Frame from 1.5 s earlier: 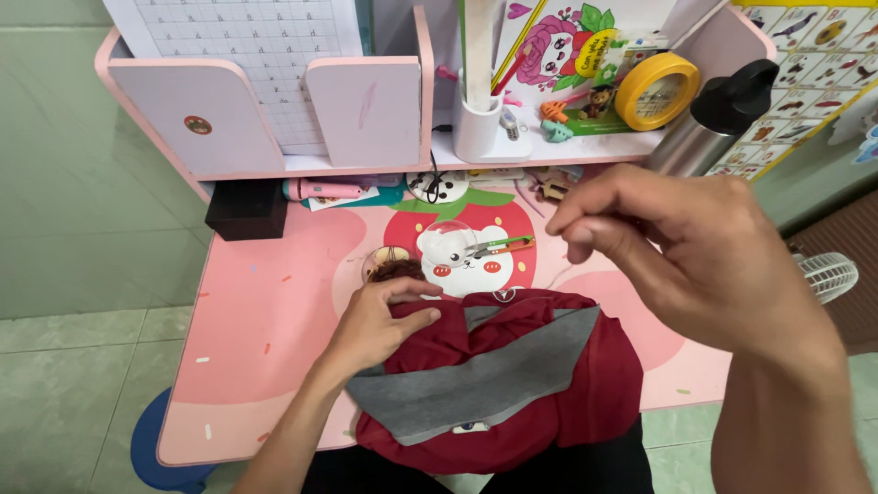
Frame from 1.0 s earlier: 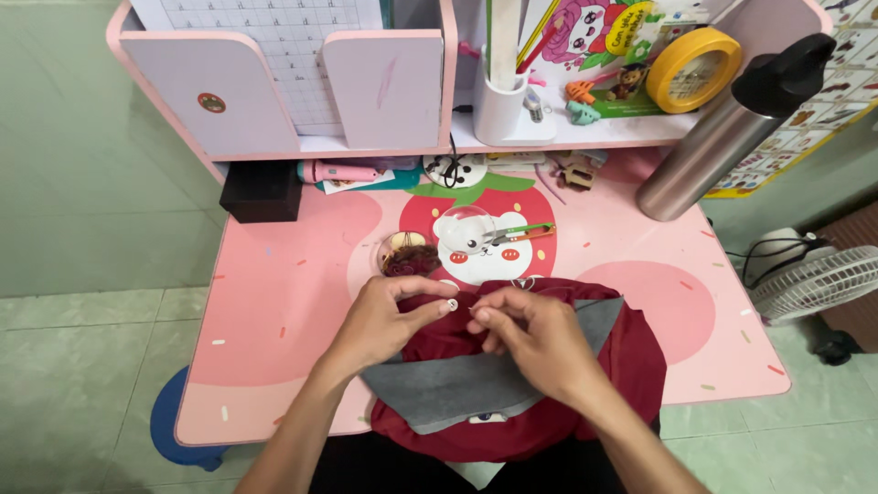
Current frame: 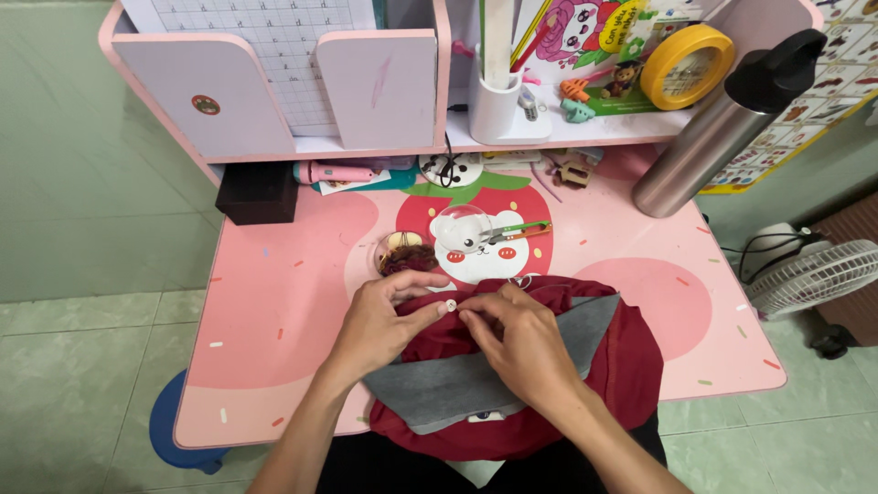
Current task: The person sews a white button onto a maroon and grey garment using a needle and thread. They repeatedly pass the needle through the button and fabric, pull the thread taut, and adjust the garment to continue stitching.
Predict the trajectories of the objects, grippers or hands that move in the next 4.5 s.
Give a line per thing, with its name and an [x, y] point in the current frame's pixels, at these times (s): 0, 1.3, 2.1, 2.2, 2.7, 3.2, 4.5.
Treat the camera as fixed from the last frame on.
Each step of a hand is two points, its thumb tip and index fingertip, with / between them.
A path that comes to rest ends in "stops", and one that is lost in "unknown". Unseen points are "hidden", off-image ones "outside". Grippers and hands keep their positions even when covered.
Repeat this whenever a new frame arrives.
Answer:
sewing needle with thread: [457, 309] hidden hidden hidden hidden hidden [559, 133]
left hand: [445, 309]/[445, 282] [441, 308]/[430, 276] [440, 307]/[430, 273] [440, 306]/[430, 271] [445, 308]/[428, 282] [448, 308]/[426, 287] [443, 310]/[420, 282]
right hand: [467, 317]/[466, 306] [451, 324]/[461, 310] [455, 325]/[455, 313] [456, 321]/[453, 309] [466, 276]/[471, 276] [460, 271]/[454, 281] [566, 132]/[572, 133]

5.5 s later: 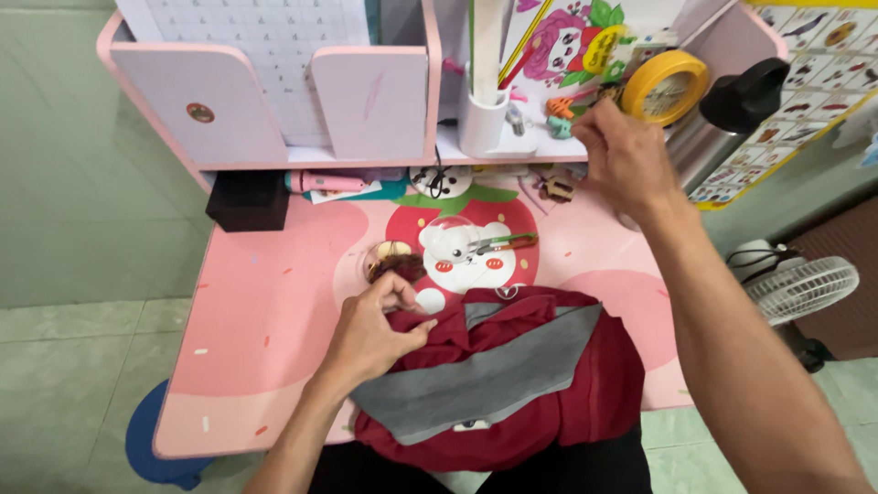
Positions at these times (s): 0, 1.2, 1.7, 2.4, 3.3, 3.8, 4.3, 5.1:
small white button: [432, 322] [435, 310] [442, 309] [447, 320] hidden hidden hidden [455, 324]
sewing needle with thread: [573, 128] hidden hidden hidden [453, 315] [457, 320] [455, 318] hidden
left hand: [430, 325]/[409, 305] [433, 312]/[417, 293] [440, 311]/[423, 285] [442, 327]/[434, 312] [437, 339]/[441, 333] [438, 344]/[444, 338] [443, 336]/[443, 325] [448, 330]/[454, 316]
right hand: [578, 128]/[588, 125] [446, 279]/[451, 276] [453, 301]/[457, 309] [457, 291]/[458, 302] [464, 311]/[459, 313] [465, 319]/[458, 318] stops

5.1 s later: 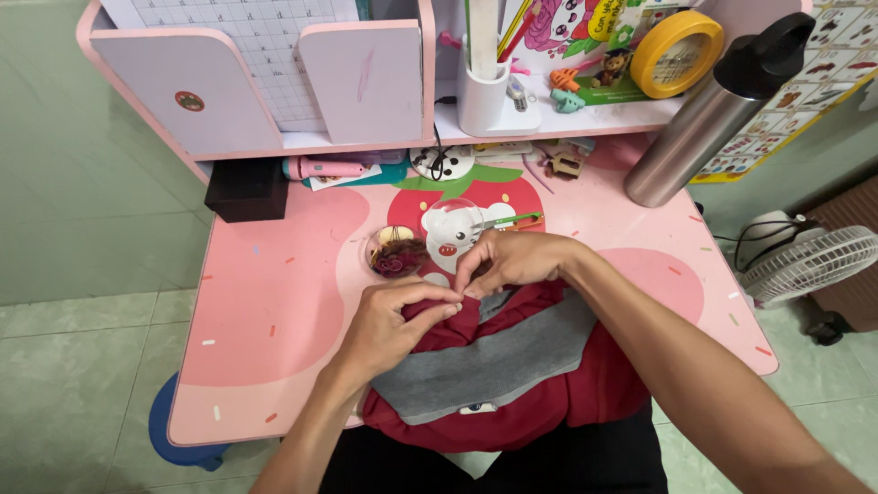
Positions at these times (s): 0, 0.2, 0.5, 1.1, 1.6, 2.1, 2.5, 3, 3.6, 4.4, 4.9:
small white button: [458, 306] [458, 307] [458, 307] [461, 302] [460, 302] [461, 300] [456, 296] [453, 296] [449, 296] stops
sewing needle with thread: hidden hidden hidden hidden hidden hidden hidden hidden [520, 252] [544, 225] [661, 142]
left hand: [451, 312]/[457, 298] [453, 314]/[457, 297] [456, 319]/[458, 296] [459, 314]/[457, 293] [461, 314]/[457, 293] [460, 311]/[456, 293] [455, 305]/[450, 286] [450, 303]/[445, 284] stops
right hand: [467, 300]/[462, 303] [469, 303]/[463, 305] [470, 304]/[466, 308] [469, 304]/[462, 305] [471, 303]/[463, 304] [468, 299]/[464, 282] [465, 284]/[453, 274] [460, 303]/[460, 290] [538, 247]/[536, 258] [578, 242]/[566, 255] [682, 158]/[659, 168]

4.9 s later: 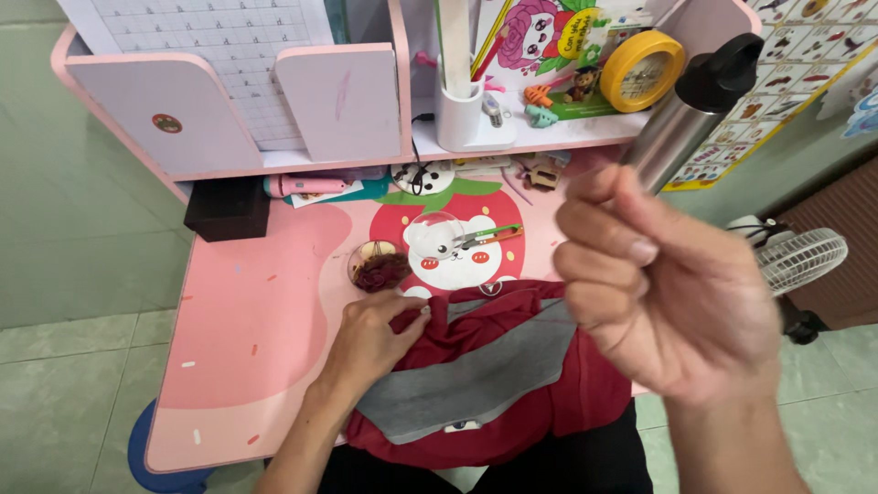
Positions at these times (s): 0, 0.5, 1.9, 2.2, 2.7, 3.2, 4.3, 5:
small white button: [425, 310] [424, 312] [424, 313] [426, 285] [439, 290] [408, 302] [447, 298] [447, 300]
sewing needle with thread: [613, 165] [655, 182] hidden [549, 217] [521, 256] [563, 233] [466, 301] [455, 302]
left hand: [424, 318]/[422, 302] [423, 317]/[421, 302] [424, 312]/[423, 306] [422, 287]/[430, 276] [434, 302]/[430, 265] [405, 313]/[391, 312] [435, 306]/[445, 301] [438, 311]/[441, 304]
right hand: [634, 178]/[612, 190] [672, 198]/[657, 213] [664, 156]/[662, 192] [563, 220]/[560, 243] [536, 257]/[535, 278] [578, 233]/[571, 253] [482, 303]/[473, 304] [471, 318]/[466, 301]

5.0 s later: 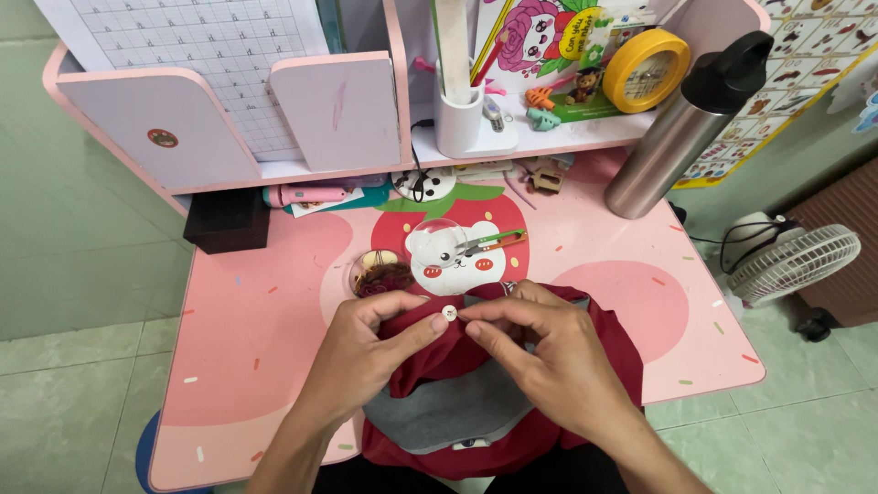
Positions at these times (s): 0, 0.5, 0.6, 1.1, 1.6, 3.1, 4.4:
left hand: [440, 324]/[443, 316] [434, 324]/[437, 321] [435, 325]/[436, 321] [434, 324]/[428, 315] [430, 323]/[432, 316] [434, 330]/[419, 316] [437, 340]/[430, 320]

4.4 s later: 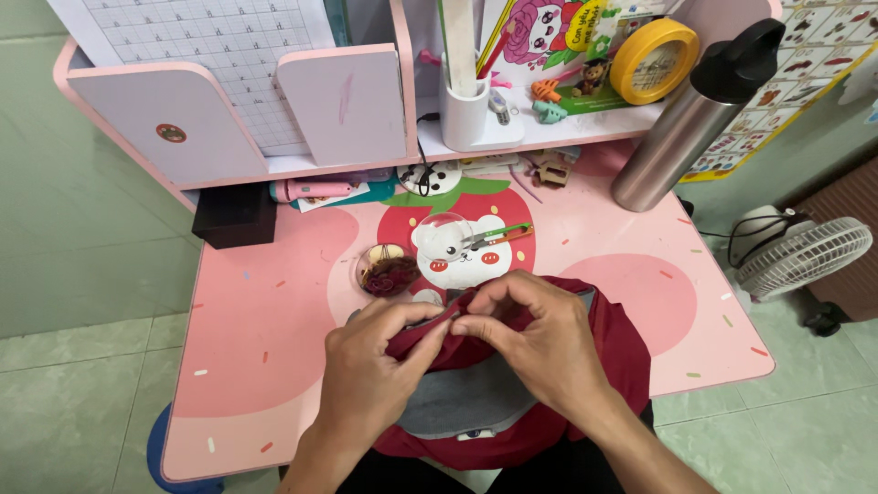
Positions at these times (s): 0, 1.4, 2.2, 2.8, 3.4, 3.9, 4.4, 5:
small white button: hidden hidden hidden hidden hidden [445, 324] [452, 299] hidden
sewing needle with thread: hidden [469, 172] [467, 159] [499, 188] [511, 163] [521, 111] [502, 162] [465, 289]
left hand: [441, 331]/[434, 310] [444, 337]/[440, 314] [445, 343]/[441, 323] [425, 337]/[428, 326] [426, 342]/[428, 330] [438, 332]/[433, 316] [442, 315]/[441, 290] [429, 329]/[439, 318]
right hand: [460, 324]/[476, 311] [483, 173]/[479, 187] [479, 160]/[486, 154] [519, 181]/[512, 183] [539, 135]/[545, 149] [560, 101]/[552, 107] [522, 164]/[527, 164] [479, 282]/[477, 292]

